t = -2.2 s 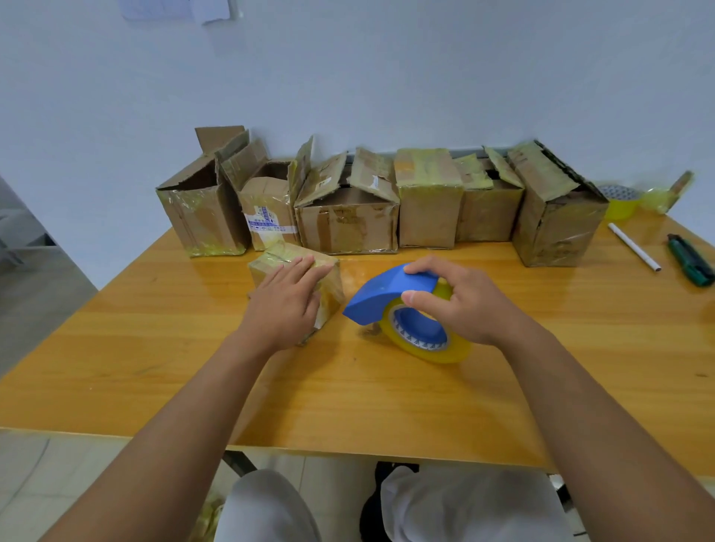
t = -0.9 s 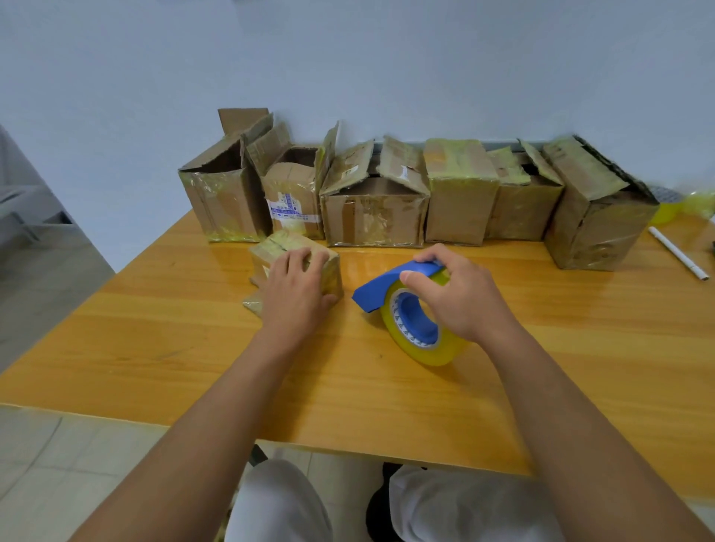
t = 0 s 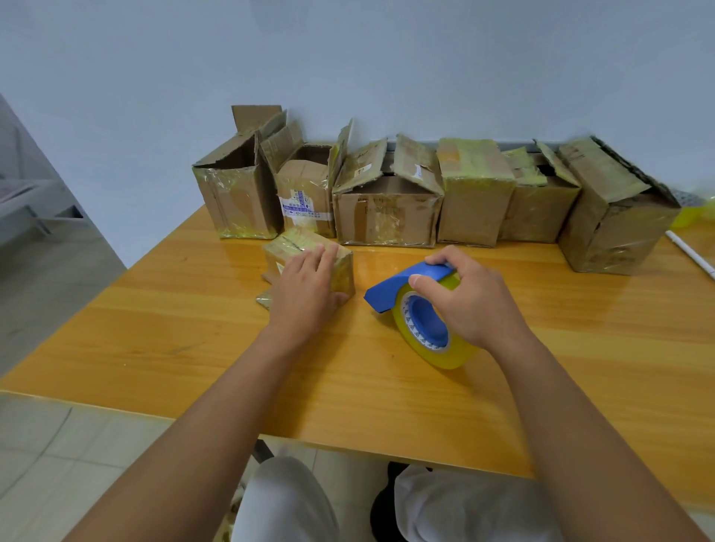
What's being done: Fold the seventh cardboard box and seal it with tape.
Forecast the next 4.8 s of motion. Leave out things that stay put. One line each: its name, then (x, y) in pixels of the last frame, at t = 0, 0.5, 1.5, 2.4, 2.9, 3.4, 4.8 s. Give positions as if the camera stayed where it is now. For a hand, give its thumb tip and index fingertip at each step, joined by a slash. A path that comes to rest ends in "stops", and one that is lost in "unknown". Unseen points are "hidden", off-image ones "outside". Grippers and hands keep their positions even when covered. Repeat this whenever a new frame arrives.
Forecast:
small cardboard box: (307, 268) (312, 269) (345, 290) (340, 298) (340, 298) (340, 298) (339, 288)
blue tape dispenser with yellow tape roll: (428, 314) (430, 313) (412, 261) (422, 268) (425, 280) (452, 290) (431, 315)
left hand: (344, 293)/(331, 245) (347, 269)/(331, 265) (347, 301)/(345, 268) (313, 227)/(345, 243) (331, 275)/(344, 267) (302, 264)/(305, 272) (321, 298)/(314, 268)
right hand: (414, 275)/(423, 267) (423, 269)/(432, 266) (446, 226)/(447, 200) (470, 231)/(451, 206) (455, 258)/(441, 218) (481, 267)/(462, 235) (457, 298)/(439, 271)

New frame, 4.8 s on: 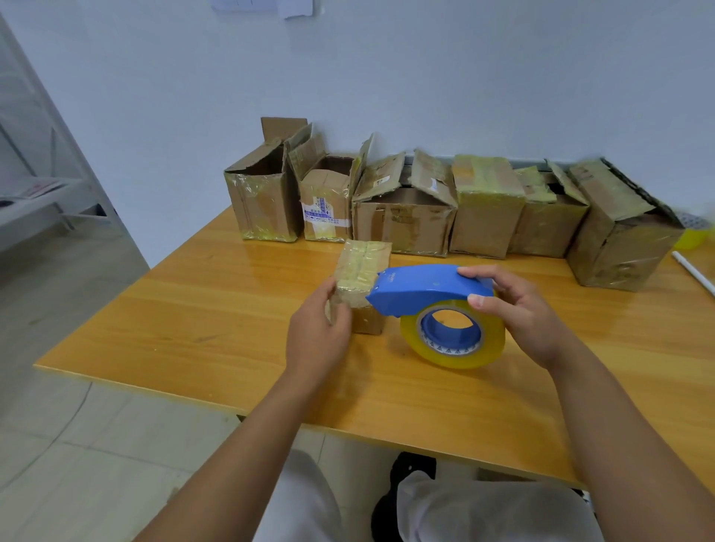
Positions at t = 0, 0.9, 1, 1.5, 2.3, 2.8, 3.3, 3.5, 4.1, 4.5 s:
small cardboard box: (360, 286) (357, 276) (356, 276) (354, 276) (354, 272) (344, 273) stops
blue tape dispenser with yellow tape roll: (444, 315) (431, 309) (430, 308) (453, 315) (429, 318) (430, 289) (421, 291) stops
left hand: (342, 296)/(336, 269) (364, 302)/(352, 283) (361, 301)/(351, 282) (352, 305)/(348, 280) (366, 282)/(349, 281) (369, 292)/(350, 284) (354, 300)/(347, 285) (356, 294)/(351, 282) (355, 266)/(353, 281) (364, 289)/(354, 276)
right hand: (468, 300)/(452, 275) (453, 288)/(443, 265) (447, 289)/(442, 265) (463, 305)/(449, 276) (407, 291)/(403, 277) (428, 261)/(445, 243) (419, 269)/(435, 251) stops

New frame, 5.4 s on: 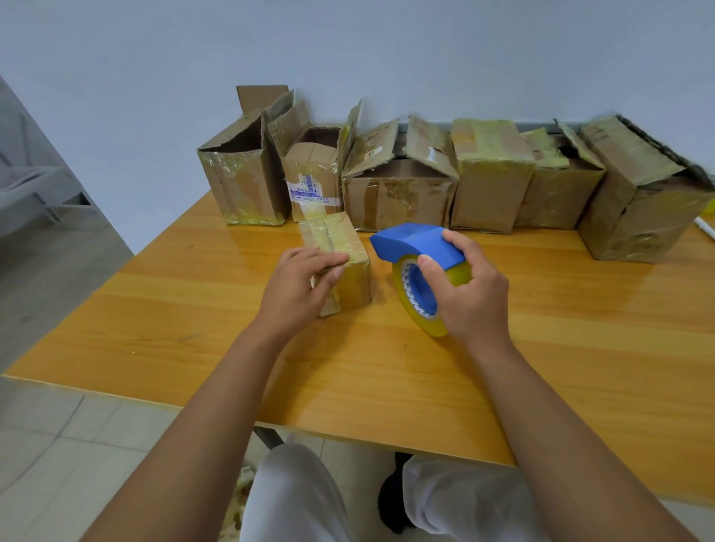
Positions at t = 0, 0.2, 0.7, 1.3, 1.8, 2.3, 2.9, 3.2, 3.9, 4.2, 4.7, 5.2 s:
small cardboard box: (336, 264) (336, 263) (328, 258) (318, 269) (316, 266) (323, 258) (315, 261) (318, 263) (358, 275) (359, 275) (360, 276) (355, 280)
blue tape dispenser with yellow tape roll: (425, 277) (424, 277) (426, 277) (426, 277) (426, 277) (435, 274) (443, 274) (440, 275) (441, 275) (437, 272) (406, 214) (391, 221)
left hand: (338, 267)/(345, 250) (335, 277)/(342, 253) (352, 276)/(343, 247) (351, 277)/(346, 244) (361, 265)/(347, 250) (361, 280)/(353, 249) (289, 277)/(310, 245) (367, 259)/(312, 260) (339, 271)/(347, 254) (340, 272)/(346, 250) (349, 276)/(349, 246) (353, 276)/(344, 242)
right hand: (426, 255)/(443, 231) (427, 257)/(444, 231) (429, 256)/(446, 231) (428, 258)/(446, 232) (429, 258)/(445, 232) (442, 255)/(458, 233) (460, 255)/(472, 235) (455, 256)/(467, 236) (458, 258)/(471, 236) (446, 249)/(461, 230) (438, 174)/(444, 146) (428, 196)/(421, 169)

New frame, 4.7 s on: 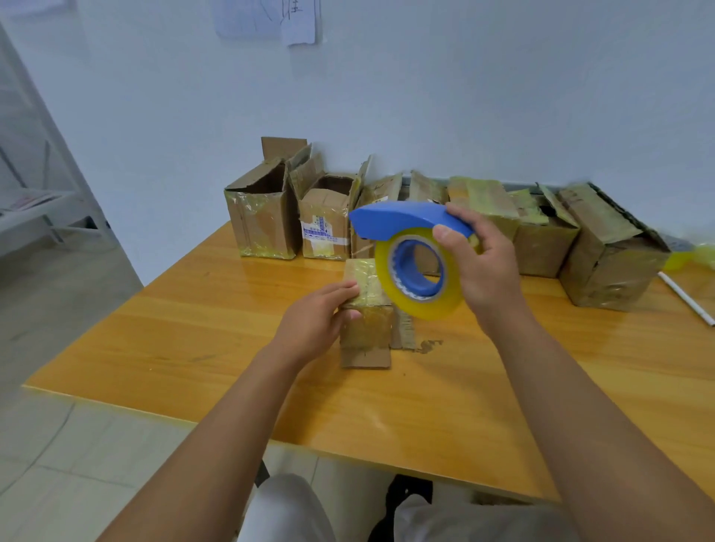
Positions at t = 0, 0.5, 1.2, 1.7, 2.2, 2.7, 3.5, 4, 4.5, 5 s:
small cardboard box: (368, 308) (364, 313) (365, 310) (365, 310) (365, 310) (365, 310) (374, 304) (378, 301) stops
blue tape dispenser with yellow tape roll: (412, 258) (399, 263) (427, 272) (427, 286) (447, 295) (448, 308) (435, 320) (440, 320) (470, 331) (476, 325)
left hand: (357, 309)/(358, 282) (361, 309)/(353, 278) (337, 240)/(365, 285) (341, 277)/(346, 284) (329, 290)/(331, 300) (342, 298)/(340, 316) (353, 315)/(359, 290) (357, 314)/(365, 294) (369, 316)/(371, 298) (372, 307)/(375, 294)
right hand: (440, 228)/(445, 206) (431, 245)/(425, 222) (459, 248)/(459, 222) (449, 260)/(441, 232) (459, 278)/(446, 253) (460, 288)/(448, 268) (447, 294)/(445, 277) (448, 305)/(447, 282) (466, 317)/(461, 295) (465, 291)/(468, 282)

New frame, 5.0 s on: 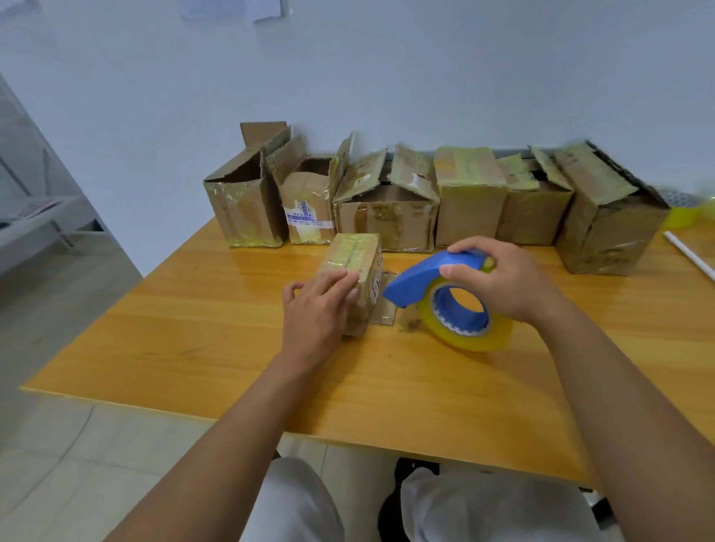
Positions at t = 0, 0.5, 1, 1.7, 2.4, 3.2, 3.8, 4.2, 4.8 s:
small cardboard box: (351, 279) (346, 277) (347, 275) (342, 278) (344, 277) (341, 271) (313, 274) (313, 277) (312, 283)
blue tape dispenser with yellow tape roll: (455, 300) (418, 277) stops
left hand: (351, 289)/(354, 276) (365, 301)/(355, 279) (355, 293)/(354, 279) (352, 267)/(355, 269) (361, 286)/(352, 275) (356, 286)/(353, 270) (347, 267)/(341, 260) (350, 282)/(344, 265) (352, 291)/(347, 268)
right hand: (442, 265)/(445, 256) (417, 258)/(439, 241) (409, 270)/(432, 252) (412, 273)/(437, 253) stops

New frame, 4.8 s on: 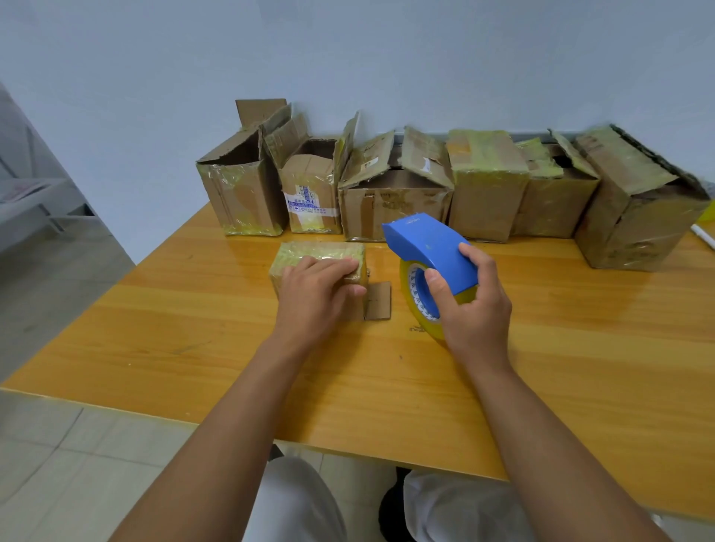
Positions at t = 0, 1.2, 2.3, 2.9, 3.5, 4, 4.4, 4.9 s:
small cardboard box: (318, 278) (318, 279) (328, 273) (316, 269) (328, 281) (329, 279) (331, 278) (306, 243)
blue tape dispenser with yellow tape roll: (432, 275) (431, 274) (433, 271) (436, 275) (513, 305) (504, 310) stops
left hand: (361, 286)/(355, 261) (359, 276)/(354, 256) (368, 271)/(360, 260) (345, 273)/(336, 251) (342, 285)/(341, 254) (321, 288)/(329, 267) (323, 284)/(330, 267) (242, 267)/(261, 260)
right hand: (435, 271)/(460, 247) (435, 272)/(460, 247) (432, 271)/(459, 249) (452, 262)/(456, 238) (453, 320)/(468, 274) (338, 288)/(334, 270) (345, 284)/(341, 273) (418, 219)/(410, 205)

